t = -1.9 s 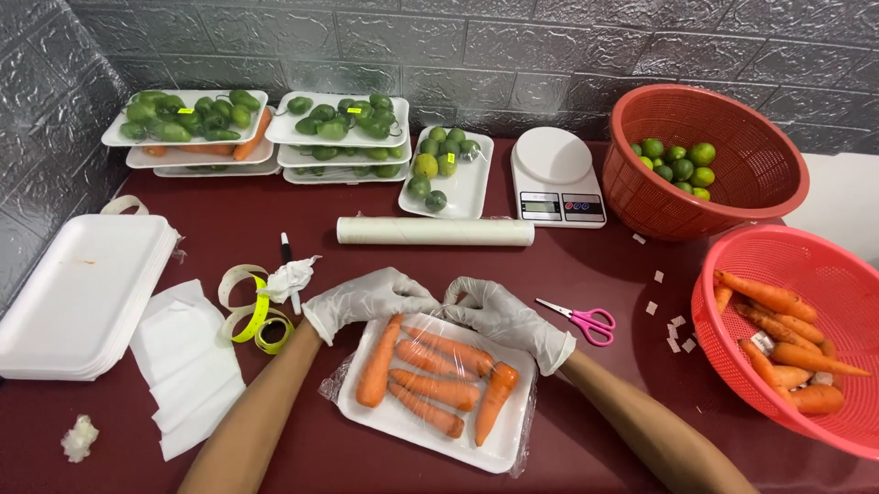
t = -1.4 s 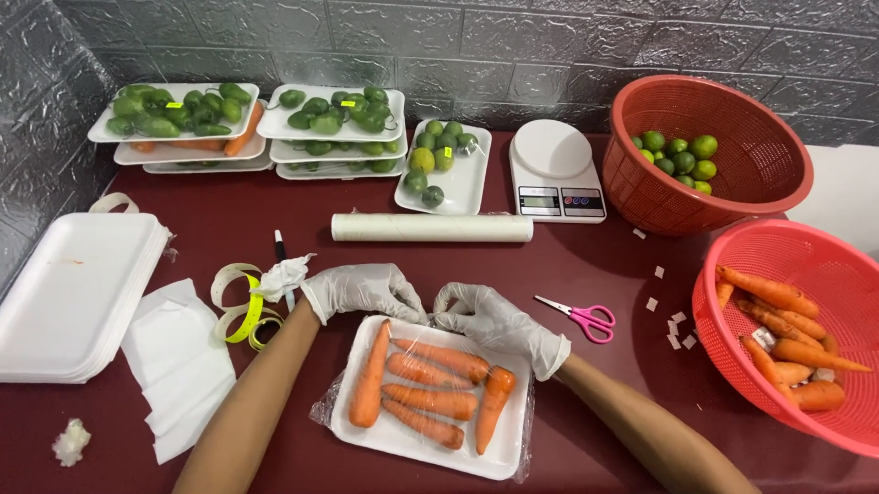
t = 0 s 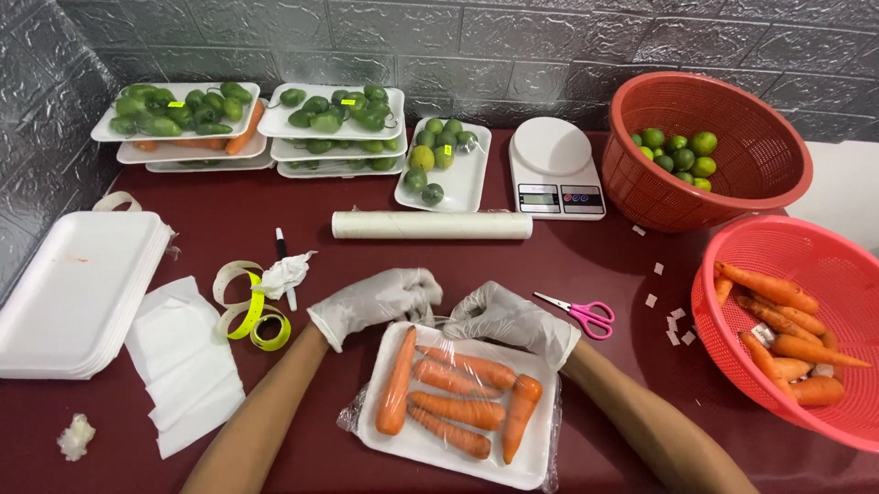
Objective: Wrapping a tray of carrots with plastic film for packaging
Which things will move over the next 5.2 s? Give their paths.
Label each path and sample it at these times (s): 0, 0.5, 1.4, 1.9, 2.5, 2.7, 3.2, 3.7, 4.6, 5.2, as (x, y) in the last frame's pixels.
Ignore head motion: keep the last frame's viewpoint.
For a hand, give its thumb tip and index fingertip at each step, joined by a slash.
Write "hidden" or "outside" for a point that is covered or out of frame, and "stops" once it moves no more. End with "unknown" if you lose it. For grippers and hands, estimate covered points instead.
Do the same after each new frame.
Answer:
white tray of carrots in plastic film: (457, 402) (468, 396) (466, 399) (473, 402) (483, 410) (484, 409) (485, 407) (486, 386) stops
left hand: (438, 299)/(439, 302) (410, 320)/(415, 322) (429, 312)/(425, 309) (440, 296)/(439, 301) (452, 306)/(446, 276) (452, 302)/(442, 275) (451, 306)/(438, 276) (450, 305)/(446, 303) (443, 299)/(438, 298) (435, 298)/(428, 308)
right hand: (444, 347)/(444, 336) (455, 339)/(456, 331) (458, 331)/(454, 323) (458, 311)/(460, 314) (460, 318)/(462, 317) (459, 318)/(460, 313) (453, 321)/(454, 309) (460, 287)/(456, 290) (473, 286)/(474, 288) (470, 293)/(470, 292)

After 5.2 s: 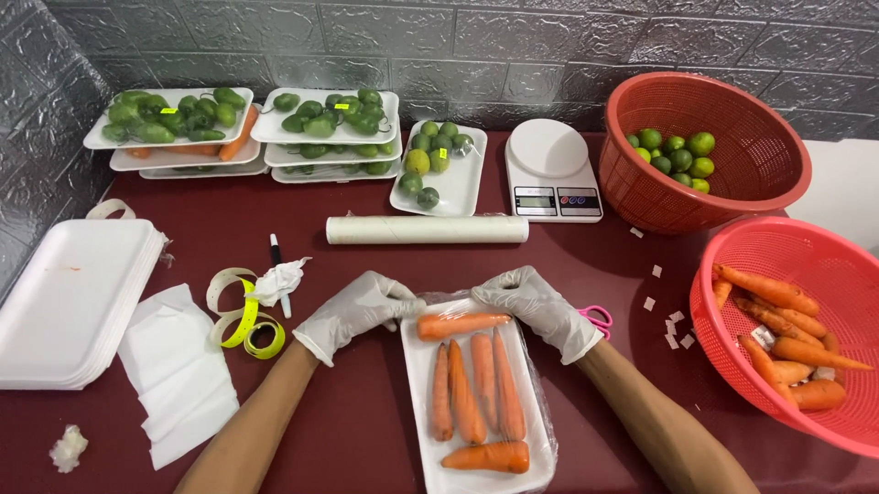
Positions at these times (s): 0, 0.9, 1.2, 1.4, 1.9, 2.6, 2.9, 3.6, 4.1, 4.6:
white tray of carrots in plastic film: (477, 392) (460, 386) (457, 392) (454, 399) (458, 397) (452, 391) (451, 387) (392, 340) stops
left hand: (430, 303)/(423, 313) (442, 291)/(440, 294) (436, 296)/(436, 299) (431, 302)/(436, 302) (429, 301)/(432, 309) (414, 301)/(417, 302) (414, 300)/(417, 299) (357, 282)/(350, 277) (315, 319)/(318, 320) (339, 281)/(332, 269)
right hand: (465, 298)/(464, 296) (459, 294)/(458, 290) (463, 302)/(461, 296) (463, 306)/(461, 299) (469, 301)/(475, 294) (477, 274)/(468, 295) (471, 307)/(471, 305) (469, 306)/(471, 308) (476, 297)/(475, 287) (476, 320)/(476, 290)

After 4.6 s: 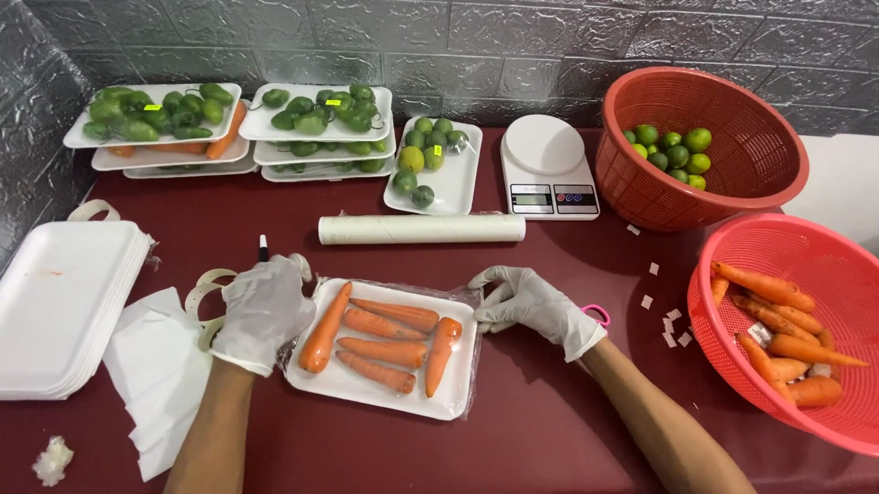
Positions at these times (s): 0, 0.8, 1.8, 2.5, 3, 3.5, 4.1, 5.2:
left hand: (330, 283)/(322, 271) (370, 288)/(352, 291) (364, 304)/(355, 309) (352, 334)/(346, 333) (348, 331)/(318, 326) (444, 347)/(453, 334) (399, 294)/(376, 286) (430, 309)/(428, 305)
right hand: (470, 321)/(470, 290) (472, 320)/(473, 278) (476, 312)/(470, 276) (481, 308)/(482, 275) (470, 290)/(472, 288) (479, 388)/(465, 388) (456, 330)/(464, 329) (445, 325)/(448, 328)

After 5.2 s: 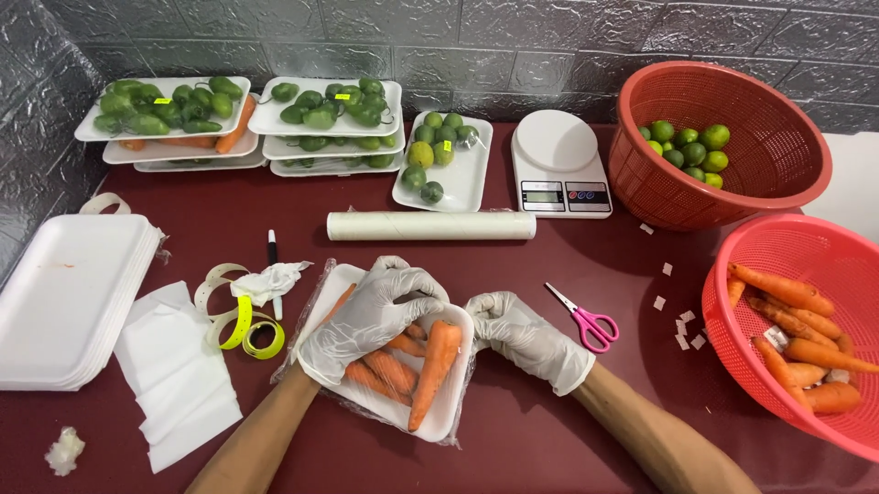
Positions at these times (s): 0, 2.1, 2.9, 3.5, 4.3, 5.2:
white tray of carrots in plastic film: (385, 350) (407, 310) (406, 293) (420, 299) (419, 288) (416, 293)
left hand: (440, 308)/(438, 303) (381, 272)/(405, 285) (430, 359)/(441, 276) (428, 359)/(453, 284) (471, 325)/(429, 271) (461, 331)/(433, 282)
right hand: (455, 324)/(458, 327) (493, 270)/(490, 259) (471, 292)/(467, 253) (457, 313)/(505, 240) (469, 304)/(495, 283) (462, 311)/(491, 291)

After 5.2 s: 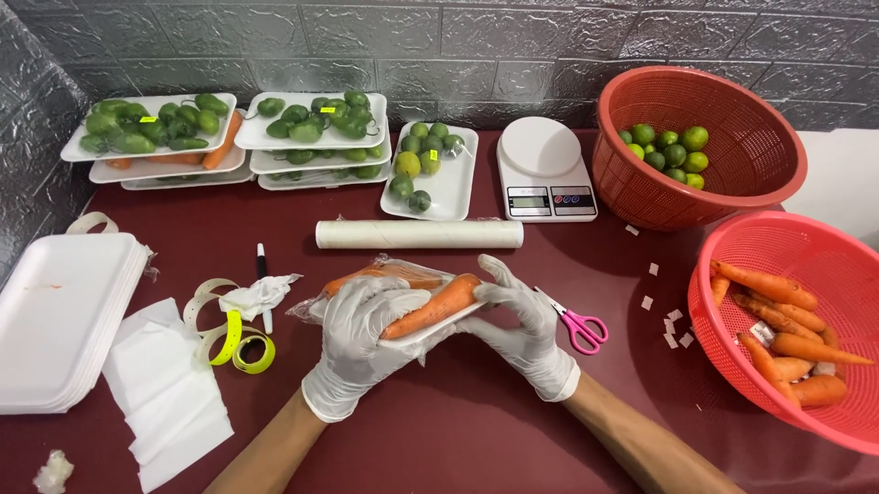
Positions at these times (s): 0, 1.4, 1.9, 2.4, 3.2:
white tray of carrots in plastic film: (405, 302) (413, 282) (425, 292) stops
left hand: (452, 338)/(421, 290) (442, 314)/(455, 269) (447, 336)/(461, 281) (458, 323)/(455, 283) (465, 330)/(458, 278)
right hand: (451, 318)/(479, 297) (460, 332)/(457, 331) (444, 333)/(440, 330) (468, 328)/(500, 295) (466, 338)/(469, 308)

